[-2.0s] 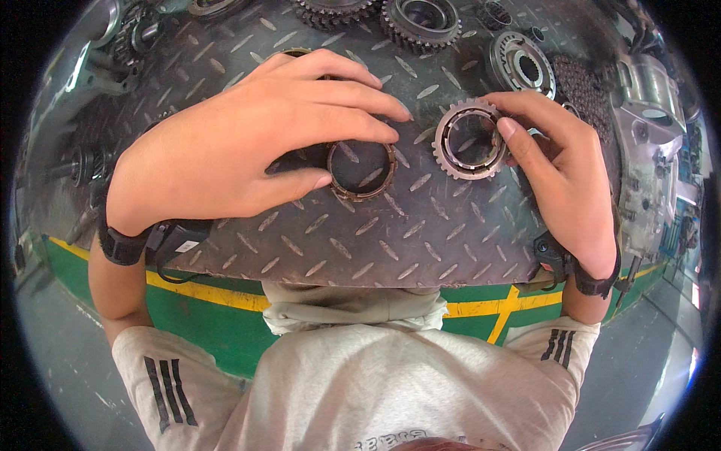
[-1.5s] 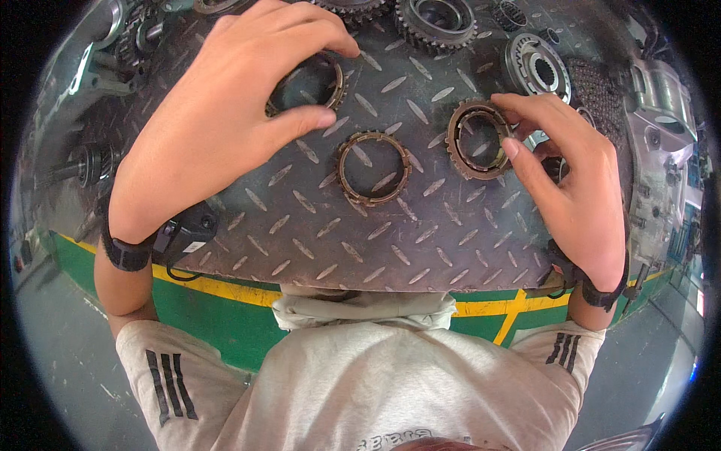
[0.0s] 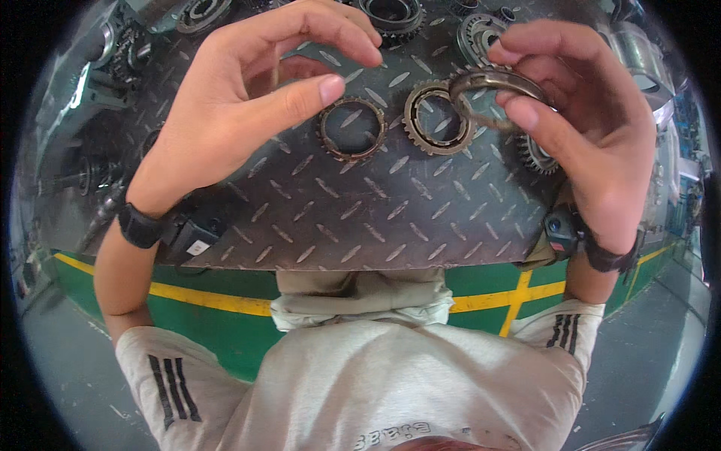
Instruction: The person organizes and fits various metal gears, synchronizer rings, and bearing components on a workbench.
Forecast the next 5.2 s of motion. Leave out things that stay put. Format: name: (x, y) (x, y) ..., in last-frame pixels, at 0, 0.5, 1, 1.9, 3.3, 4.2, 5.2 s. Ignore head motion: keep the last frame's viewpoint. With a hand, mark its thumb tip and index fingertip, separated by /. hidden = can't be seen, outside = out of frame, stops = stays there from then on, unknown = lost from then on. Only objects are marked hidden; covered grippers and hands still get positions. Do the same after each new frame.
brass toothed synchronizer ring: (351, 129) (351, 129) (351, 129) (351, 129) (366, 150) (442, 115) (439, 113)
brass toothed synchronizer ring: (501, 99) (457, 158) (467, 147) (448, 115) (413, 226) stops
left hand: (334, 93)/(354, 61) (323, 97)/(335, 79) (323, 108)/(337, 81) (315, 118)/(334, 80) (329, 113)/(378, 97) (324, 85)/(350, 74) (327, 98)/(349, 76)
right hand: (510, 107)/(506, 39) (463, 179)/(440, 150) (478, 191)/(452, 95) (457, 153)/(438, 78) (407, 204)/(369, 96) (442, 164)/(431, 76) (439, 160)/(422, 66)

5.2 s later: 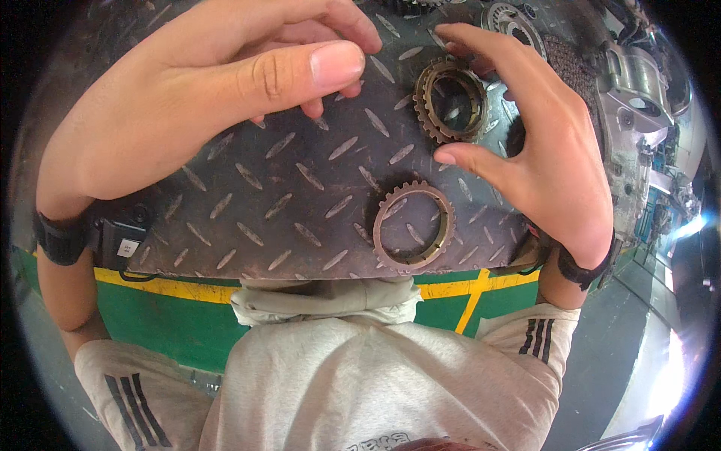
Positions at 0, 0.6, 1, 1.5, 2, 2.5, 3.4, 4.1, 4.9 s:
brass toothed synchronizer ring: (448, 100) (452, 103) (453, 104) (451, 126) (413, 164) (419, 150) (407, 130) (409, 127) (314, 68)
brass toothed synchronizer ring: (454, 99) (457, 101) (459, 102) (458, 125) (415, 164) (424, 150) (411, 137) (411, 134) (313, 68)
left hand: (340, 55)/(353, 39) (368, 70)/(371, 34) (372, 79)/(379, 32) (357, 99)/(373, 58) (381, 168)/(397, 118) (373, 146)/(383, 111) (369, 162)/(368, 121) (368, 155)/(374, 105) (279, 55)/(304, 28)
right hand: (443, 152)/(445, 42) (459, 140)/(445, 53) (450, 136)/(450, 56) (457, 172)/(451, 66) (416, 214)/(407, 93) (422, 254)/(431, 85) (428, 216)/(453, 69) (437, 192)/(460, 53) (485, 137)/(458, 84)

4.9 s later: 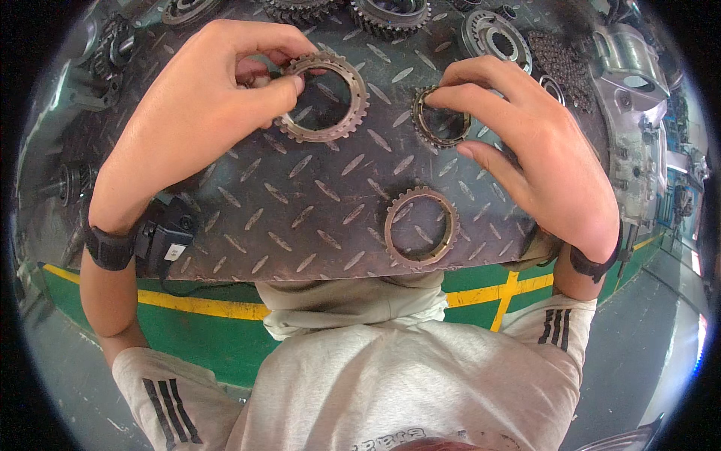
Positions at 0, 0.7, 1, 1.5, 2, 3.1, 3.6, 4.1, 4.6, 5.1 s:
brass toothed synchronizer ring: (321, 98) (361, 128) (373, 140) (367, 129) (371, 139) (370, 138) (371, 138) (372, 136) (393, 130) (434, 111)
brass toothed synchronizer ring: (321, 98) (357, 138) (362, 153) (310, 118) (319, 93) (310, 85) (339, 71) (331, 36) (328, 26) (329, 57)
inner synchronizer cone ring: (442, 116) (427, 124) (429, 125) (433, 127) (458, 138) (374, 137) (373, 138) (372, 136) (393, 130) (434, 111)
left hand: (290, 90)/(307, 63) (314, 131)/(336, 100) (318, 135)/(361, 103) (305, 103)/(340, 93) (284, 85)/(321, 73) (297, 74)/(323, 78) (318, 70)/(331, 70) (307, 46)/(318, 40) (309, 33)/(313, 40) (319, 64)/(321, 68)
right hand: (479, 141)/(445, 97) (440, 162)/(420, 109) (428, 160)/(420, 120) (441, 161)/(422, 99) (463, 167)/(459, 113) (428, 162)/(417, 128) (428, 173)/(400, 137) (411, 176)/(367, 89) (433, 165)/(405, 78) (464, 142)/(426, 60)

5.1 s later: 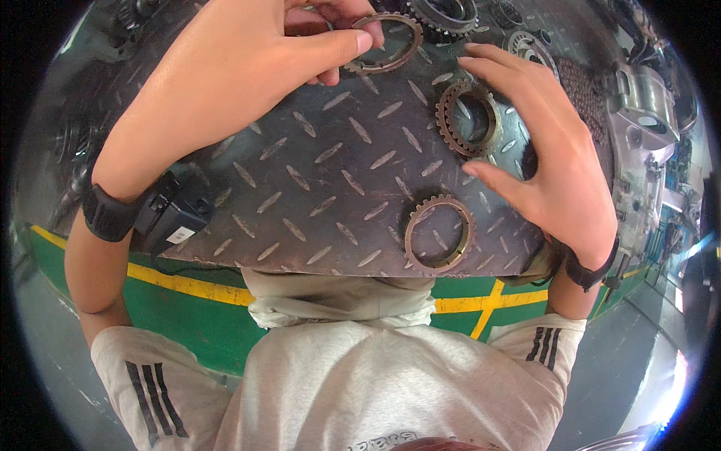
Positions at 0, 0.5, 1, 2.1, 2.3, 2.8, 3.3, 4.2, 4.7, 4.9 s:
brass toothed synchronizer ring: (467, 118) (491, 119) (468, 122) stops
brass toothed synchronizer ring: (381, 44) (397, 28) (427, 160) (438, 234) (435, 234) (433, 242) (457, 177) (484, 120) (421, 210) (414, 207)
brass toothed synchronizer ring: (439, 233) (439, 233) (439, 233) (439, 233) (439, 233) (439, 233) (450, 173) (478, 121) (419, 212) (414, 208)
inner synchronizer cone ring: (467, 118) (491, 119) (468, 122) (468, 122) (468, 122) (468, 122) hidden hidden hidden hidden
left hand: (371, 49)/(368, 54) (384, 52)/(386, 40) (394, 151)/(397, 139) (399, 114)/(390, 85) (388, 109)/(379, 84) (384, 126)/(381, 100) (374, 114)/(377, 99) (381, 120)/(375, 111) (362, 63)/(361, 68) (363, 72)/(368, 73)
right hand: (490, 153)/(472, 69) (498, 156)/(486, 71) (448, 197)/(446, 68) (452, 276)/(434, 203) (448, 276)/(433, 199) (455, 273)/(412, 200) (503, 199)/(471, 117) (494, 155)/(485, 75) (451, 237)/(417, 164) (449, 236)/(427, 145)

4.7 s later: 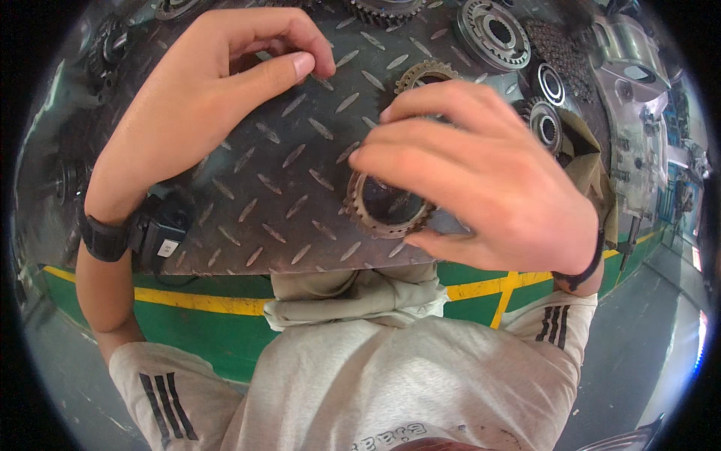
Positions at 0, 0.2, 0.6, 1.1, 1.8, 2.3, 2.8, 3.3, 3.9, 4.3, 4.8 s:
brass toothed synchronizer ring: (428, 88) (430, 93) (434, 101) (433, 102) (444, 108) (436, 77) (430, 94) (419, 87) stops
brass toothed synchronizer ring: (390, 197) (382, 196) (384, 195) (374, 200) (360, 180) (351, 158) (342, 155) (343, 148) (366, 127) (382, 114) (394, 116)
brass toothed synchronizer ring: (390, 200) (382, 197) (384, 196) (374, 201) (360, 181) (351, 159) (342, 156) (343, 149) (366, 127) (382, 114) (394, 116)
inner synchronizer cone ring: hidden hidden (434, 102) (434, 102) (446, 109) (438, 80) (433, 95) (422, 87) (417, 95) stops
left hand: (309, 68)/(314, 72) (311, 77)/(321, 75) (340, 218)/(366, 140) (328, 252)/(362, 189) (318, 219)/(354, 171) (307, 204)/(338, 144) (299, 200)/(328, 141) (302, 193)/(335, 132) (354, 172)/(382, 56) (376, 183)/(397, 33) (363, 149)/(363, 128)
right hand: (432, 220)/(375, 153) (428, 219)/(381, 133) (459, 146)/(437, 73) (454, 140)/(431, 71) (455, 147)/(444, 90) (471, 110)/(465, 87) (463, 72)/(467, 86) (452, 94)/(455, 61) (428, 138)/(402, 50) (414, 132)/(384, 45) (415, 127)/(386, 37)

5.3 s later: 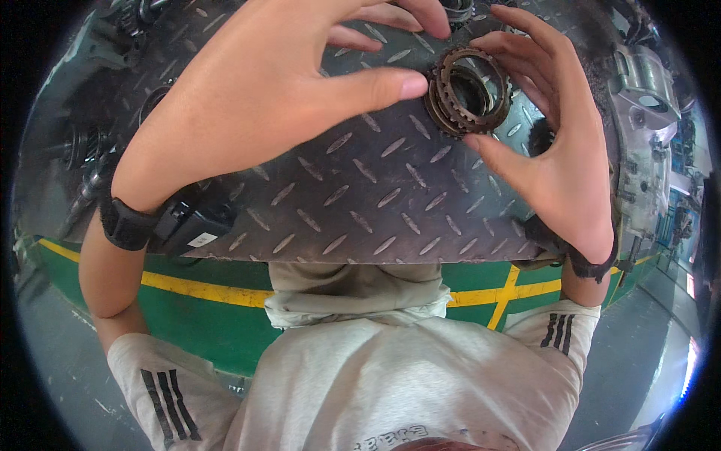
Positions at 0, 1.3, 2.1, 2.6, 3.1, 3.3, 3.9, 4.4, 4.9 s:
brass toothed synchronizer ring: (463, 98) (463, 98) (463, 98) (463, 98) (463, 98) (463, 98) (460, 100) (474, 115) (475, 127)
brass toothed synchronizer ring: (473, 90) (467, 96) (469, 95) (465, 94) (466, 96) (466, 94) (468, 96) (478, 100) (475, 110)
brass toothed synchronizer ring: (472, 91) (466, 97) (468, 96) (464, 95) (465, 97) (465, 95) (467, 98) (478, 100) (475, 109)
left hand: (455, 115)/(466, 21) (408, 92)/(429, 41) (379, 89)/(429, 41) (394, 92)/(441, 31) (394, 95)/(433, 30) (404, 95)/(443, 31) (394, 92)/(427, 52) (391, 103)/(418, 54) (358, 99)/(404, 62)
right hand: (477, 111)/(485, 22) (475, 136)/(461, 40) (469, 132)/(457, 34) (465, 130)/(454, 31) (468, 131)/(462, 49) (483, 130)/(485, 87) (487, 118)/(491, 98) (506, 130)/(485, 113) (499, 156)/(488, 125)

